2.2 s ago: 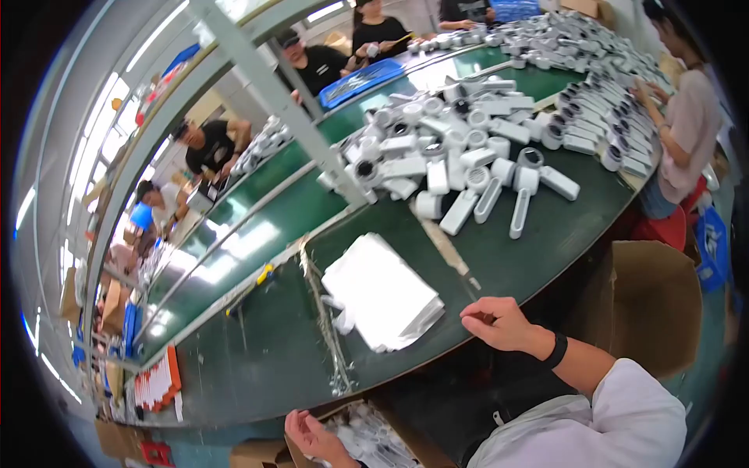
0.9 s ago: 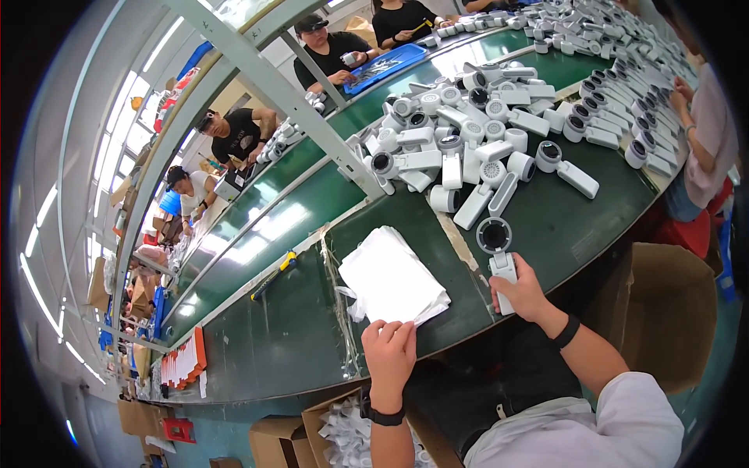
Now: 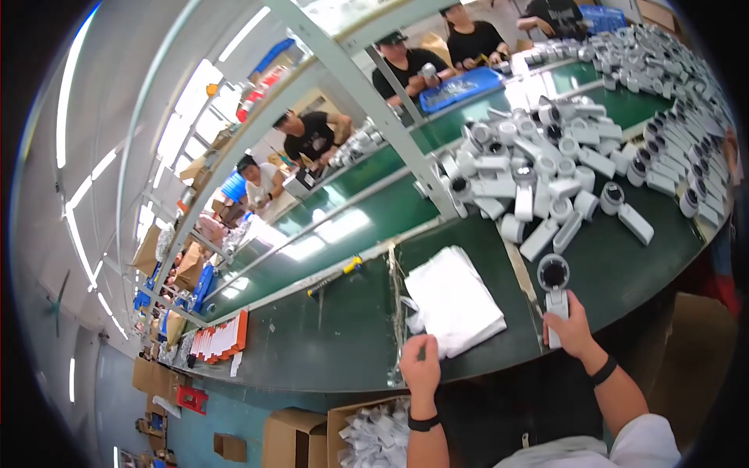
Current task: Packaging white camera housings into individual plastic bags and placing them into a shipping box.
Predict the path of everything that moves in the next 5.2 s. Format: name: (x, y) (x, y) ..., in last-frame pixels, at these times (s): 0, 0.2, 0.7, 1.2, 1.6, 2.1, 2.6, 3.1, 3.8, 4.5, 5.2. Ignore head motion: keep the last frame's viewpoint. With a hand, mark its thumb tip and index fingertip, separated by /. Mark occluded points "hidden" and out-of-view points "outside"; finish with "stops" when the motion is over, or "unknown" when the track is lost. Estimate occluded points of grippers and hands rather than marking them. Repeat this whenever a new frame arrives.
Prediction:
white handheld fan: (556, 297) (554, 295) (553, 298) (552, 297) (552, 298) (550, 301) (551, 302) (513, 331) (515, 318) (522, 351) (537, 323)
translucent plastic bag: hidden hidden hidden hidden (451, 320) (451, 327) (447, 336) (476, 354) (476, 350) (494, 332) (467, 341)
left hand: (432, 337)/(429, 336) (415, 339)/(414, 338) (465, 359)/(452, 339) (458, 355)/(452, 348) (455, 346)/(450, 345) (445, 340)/(443, 337) (418, 337)/(416, 336) (458, 347)/(460, 346) (449, 343)/(452, 342) (480, 335)/(482, 333) (521, 348)/(522, 343)
right hand: (545, 312)/(549, 298) (544, 315)/(549, 301) (543, 320)/(548, 305) (542, 320)/(547, 303) (542, 320)/(547, 304) (540, 322)/(545, 305) (540, 323)/(546, 306) (492, 373)/(515, 324) (505, 345)/(516, 313) (532, 371)/(524, 328) (531, 346)/(542, 303)

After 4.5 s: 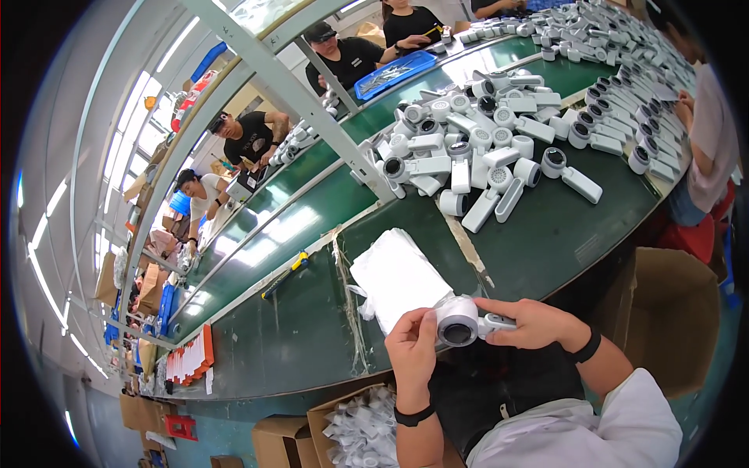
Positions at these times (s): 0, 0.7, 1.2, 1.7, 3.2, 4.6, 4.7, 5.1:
white handheld fan: (475, 322) (487, 292) (481, 320) (457, 335) (435, 315) (312, 328) stops
translucent plastic bag: (445, 308) (423, 316) (429, 317) (439, 333) (433, 317) (307, 326) stops
left hand: (431, 312)/(433, 310) (476, 320)/(475, 314) (410, 304)/(416, 298) (425, 319)/(430, 310) (452, 337)/(446, 310) (323, 341)/(306, 344) (325, 341)/(307, 344) (328, 351)/(317, 347)
right hand: (491, 341)/(477, 300) (485, 316)/(491, 273) (493, 342)/(479, 299) (470, 345)/(442, 309) (462, 308)/(455, 297) (487, 294)/(487, 295) stops

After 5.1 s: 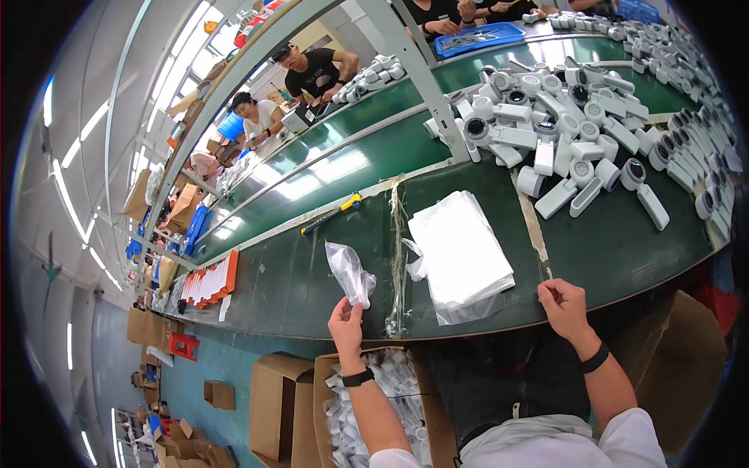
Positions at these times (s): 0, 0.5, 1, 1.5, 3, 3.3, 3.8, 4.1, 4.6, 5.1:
white handheld fan: (645, 193) (645, 193) (645, 193) (645, 193) (645, 193) (639, 197) (607, 252) (586, 258) (551, 292) (550, 272)
translucent plastic bag: (466, 297) (466, 297) (466, 297) (466, 297) (466, 297) (466, 297) (466, 297) (469, 288) (501, 301) (496, 308)
left hand: (360, 304)/(349, 296) (337, 305)/(338, 305) (354, 303)/(352, 302) (353, 303)/(345, 304) (389, 299)/(393, 307) (392, 297)/(395, 304) (465, 327)/(458, 305) (462, 315)/(465, 308) (505, 311)/(501, 302) (468, 302)/(467, 300)

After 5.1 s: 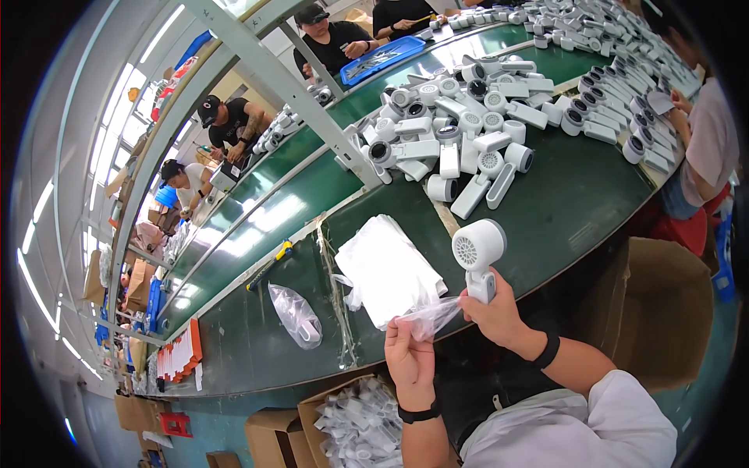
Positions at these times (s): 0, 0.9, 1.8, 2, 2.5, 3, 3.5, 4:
white handheld fan: (479, 268) (481, 341) (461, 294) (443, 302) (381, 315) (279, 348) (284, 332) (290, 330)
translucent plastic bag: (428, 317) (449, 284) (459, 292) (441, 299) (392, 311) (276, 347) (281, 332) (287, 330)
left hand: (406, 318)/(403, 317) (433, 309)/(436, 300) (447, 330)/(440, 317) (458, 329)/(449, 304) (420, 335)/(406, 314) (304, 369)/(292, 367) (302, 349)/(289, 353) (301, 355)/(289, 353)
right hand: (460, 302)/(464, 281) (501, 350)/(473, 298) (469, 305)/(472, 273) (461, 314)/(460, 291) (483, 306)/(478, 300) (488, 277)/(482, 273) (494, 275)/(489, 271) (495, 275)/(490, 272)

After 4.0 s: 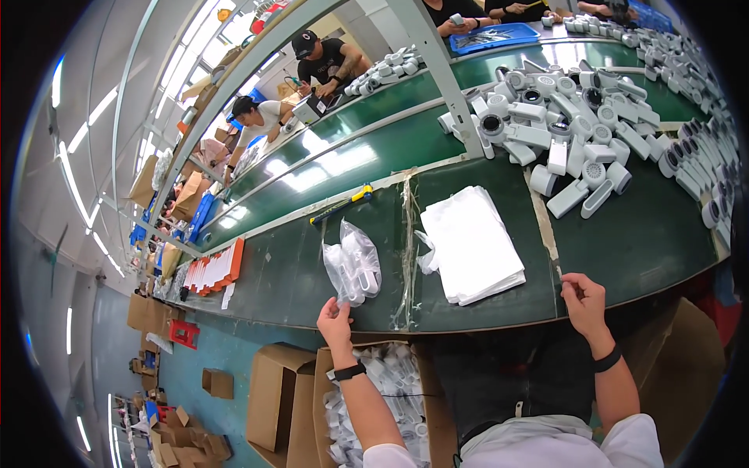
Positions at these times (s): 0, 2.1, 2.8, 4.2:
white handheld fan: (604, 192) (604, 192) (602, 192) (587, 252)
left hand: (348, 303)/(335, 297) (354, 304)/(333, 300) (388, 298)/(386, 299) (481, 278)/(482, 274)
right hand: (566, 284)/(563, 279) (565, 286)/(563, 281) (585, 198)/(601, 212) (572, 279)/(578, 258)

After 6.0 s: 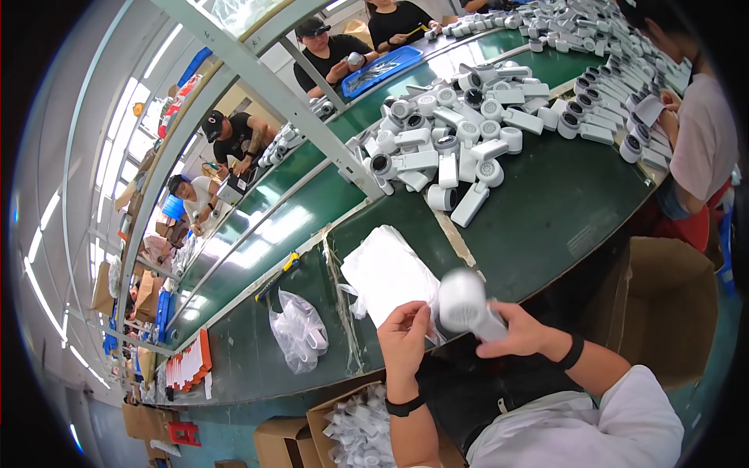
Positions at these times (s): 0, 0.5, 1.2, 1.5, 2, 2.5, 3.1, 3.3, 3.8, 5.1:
white handheld fan: (476, 312) (466, 265) (491, 330) (475, 327) (467, 312) (461, 337) (450, 312) (452, 307) (455, 289) (298, 378)
translucent plastic bag: (431, 318) (441, 314) (445, 290) (440, 296) (431, 306) (428, 304) (426, 299) (428, 295) (458, 292) (312, 371)
left hand: (426, 308)/(426, 303) (418, 306)/(419, 303) (439, 296)/(438, 293) (432, 302)/(433, 297) (425, 308)/(424, 304) (410, 314)/(413, 310) (416, 313)/(413, 308) (418, 311)/(415, 309) (489, 340)/(491, 334) (322, 391)/(316, 384)
right hand: (476, 349)/(469, 316) (455, 298)/(458, 284) (509, 340)/(490, 295) (494, 333)/(466, 302) (478, 325)/(468, 290) (481, 338)/(447, 290) (464, 327)/(449, 290) (463, 322)/(451, 285) (464, 301)/(467, 262) (459, 330)/(460, 327)

